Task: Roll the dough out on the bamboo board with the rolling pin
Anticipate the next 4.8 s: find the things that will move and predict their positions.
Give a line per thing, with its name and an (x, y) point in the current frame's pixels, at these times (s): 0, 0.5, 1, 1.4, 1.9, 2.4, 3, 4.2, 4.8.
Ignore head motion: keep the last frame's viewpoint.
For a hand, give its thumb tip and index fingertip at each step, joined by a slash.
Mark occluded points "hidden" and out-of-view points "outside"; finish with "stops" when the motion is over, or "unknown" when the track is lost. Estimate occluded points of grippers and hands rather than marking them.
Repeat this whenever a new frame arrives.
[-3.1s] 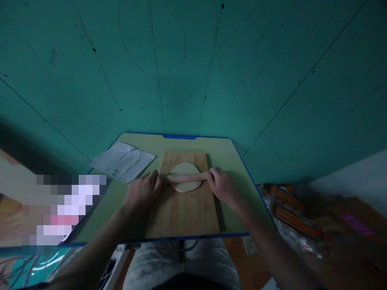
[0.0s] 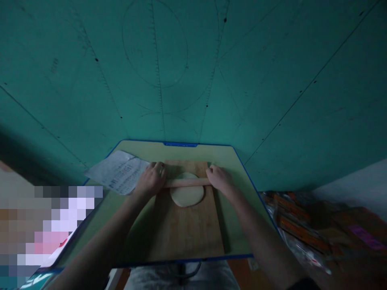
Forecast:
wooden rolling pin: (187, 182) (188, 181) (191, 193) (201, 200) (196, 198) (192, 193) (180, 201) (195, 199) (193, 198)
left hand: (164, 169)/(166, 170) (167, 167)/(168, 167) (170, 200)/(172, 189) (178, 244)/(198, 225) (216, 249)/(223, 239) (207, 235)/(217, 226) (187, 242)/(195, 228) (230, 243)/(226, 229) (227, 248)/(229, 234)
right hand: (209, 170)/(209, 175) (208, 166)/(209, 168) (212, 186)/(213, 189) (210, 176)/(208, 170) (188, 174)/(185, 162) (187, 168)/(181, 163) (165, 172)/(166, 166) (189, 165)/(189, 156) (186, 168)/(187, 158)

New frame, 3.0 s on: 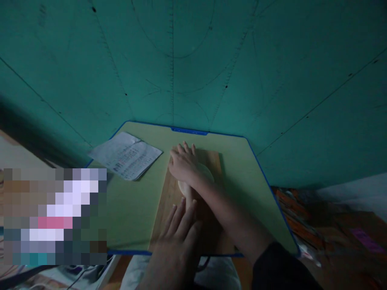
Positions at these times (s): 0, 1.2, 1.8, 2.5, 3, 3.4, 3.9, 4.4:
wooden rolling pin: (188, 192) (204, 191) (202, 190) (194, 194) (213, 187) (209, 195) (202, 190) (189, 169)
left hand: (194, 236)/(203, 222) (240, 242)/(237, 227) (237, 246)/(239, 232) (209, 239)/(226, 223) (249, 252)/(244, 251) (237, 255)/(238, 252) (196, 215)/(209, 198) (173, 177)/(176, 169)
right hand: (172, 159)/(173, 153) (198, 155)/(199, 145) (195, 158)/(197, 146) (177, 159)/(184, 147) (208, 159)/(207, 149) (199, 164)/(198, 151) (207, 161)/(205, 155) (205, 153)/(199, 157)

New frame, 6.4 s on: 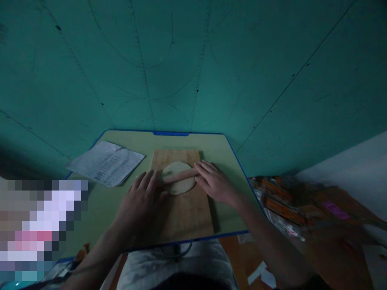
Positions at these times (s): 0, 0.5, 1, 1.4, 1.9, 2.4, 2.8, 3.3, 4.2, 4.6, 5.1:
wooden rolling pin: (180, 176) (184, 188) (187, 189) (178, 180) (179, 182) (189, 165) (187, 189) (187, 188) (174, 188) (167, 182) (157, 180)
left hand: (166, 192)/(161, 174) (162, 221)/(166, 196) (174, 229)/(182, 204) (162, 185)/(160, 173) (166, 176)/(162, 165) (179, 146)/(175, 144) (167, 208)/(179, 193) (176, 224)/(191, 206) (160, 218)/(174, 199) (157, 217)/(168, 196) (133, 195)/(140, 183)
right hand: (195, 179)/(192, 166) (199, 189)/(196, 172) (200, 179)/(193, 169) (194, 168)/(190, 161) (191, 188)/(191, 171) (199, 156)/(200, 154) (204, 180)/(202, 172) (185, 165)/(183, 156) (169, 160)/(166, 154) (162, 153)/(160, 152) (162, 148)/(162, 149)

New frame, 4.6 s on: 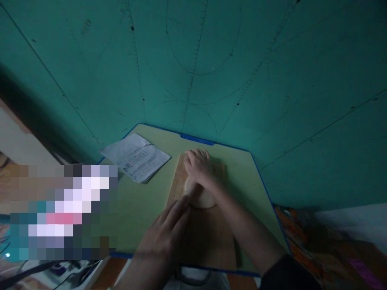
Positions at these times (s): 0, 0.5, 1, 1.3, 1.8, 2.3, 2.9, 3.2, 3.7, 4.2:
wooden rolling pin: (191, 191) (180, 185) (197, 192) (201, 176) (202, 186) (202, 179) (205, 183) (199, 199) (206, 190) (206, 193)
left hand: (178, 229)/(193, 209) (159, 197)/(165, 186) (181, 202)/(181, 189) (188, 158)/(184, 160) (188, 186)/(187, 170) (197, 173)/(193, 162) (199, 177)/(194, 171) (182, 209)/(187, 183) (198, 173)/(196, 163) (197, 178)/(196, 166)
right hand: (189, 158)/(185, 156) (190, 153)/(187, 154) (215, 197)/(211, 181) (218, 173)/(215, 168) (215, 205)/(215, 184) (215, 177)/(214, 170) (217, 185)/(217, 174) (208, 228)/(211, 200) (211, 202)/(213, 181) (205, 212)/(210, 188)

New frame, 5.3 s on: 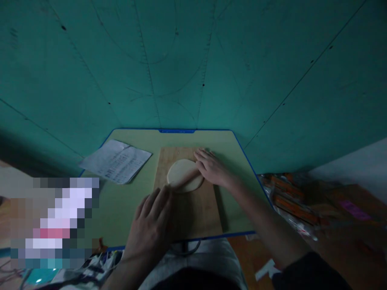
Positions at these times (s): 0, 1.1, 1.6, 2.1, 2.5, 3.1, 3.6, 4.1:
wooden rolling pin: (184, 180) (175, 173) (183, 175) (166, 178) (191, 179) (178, 180) (176, 179) (192, 176)
left hand: (170, 216)/(175, 193) (159, 188)/(163, 173) (180, 205)/(186, 186) (154, 191)/(156, 176) (188, 216)/(195, 195) (174, 210)/(177, 187) (168, 209)/(179, 189) (185, 218)/(198, 199)
right hand: (197, 162)/(193, 154) (180, 145)/(179, 146) (184, 154)/(182, 149) (170, 149)/(171, 149) (189, 160)/(186, 151) (174, 160)/(171, 153) (177, 157)/(175, 154) (195, 156)/(190, 156)

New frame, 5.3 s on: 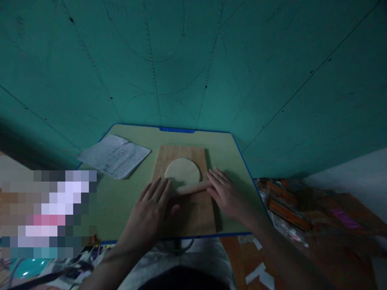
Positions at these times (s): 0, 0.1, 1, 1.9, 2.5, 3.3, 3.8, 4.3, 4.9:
wooden rolling pin: (189, 188) (190, 189) (184, 172) (183, 176) (187, 173) (190, 165) (178, 172) (189, 171) (185, 172)
left hand: (176, 202)/(173, 182) (177, 205)/(175, 183) (173, 154)/(172, 151) (168, 163)/(170, 156) (175, 159)/(177, 156) (179, 148)/(177, 146) (168, 161)/(171, 157) (180, 155)/(180, 153) (185, 156)/(187, 154)
right hand: (206, 186)/(202, 171) (207, 191)/(205, 173) (201, 164)/(201, 156) (198, 186)/(194, 172) (195, 184)/(197, 167) (201, 161)/(198, 155) (181, 197)/(181, 176) (197, 176)/(195, 163) (178, 196)/(179, 176)

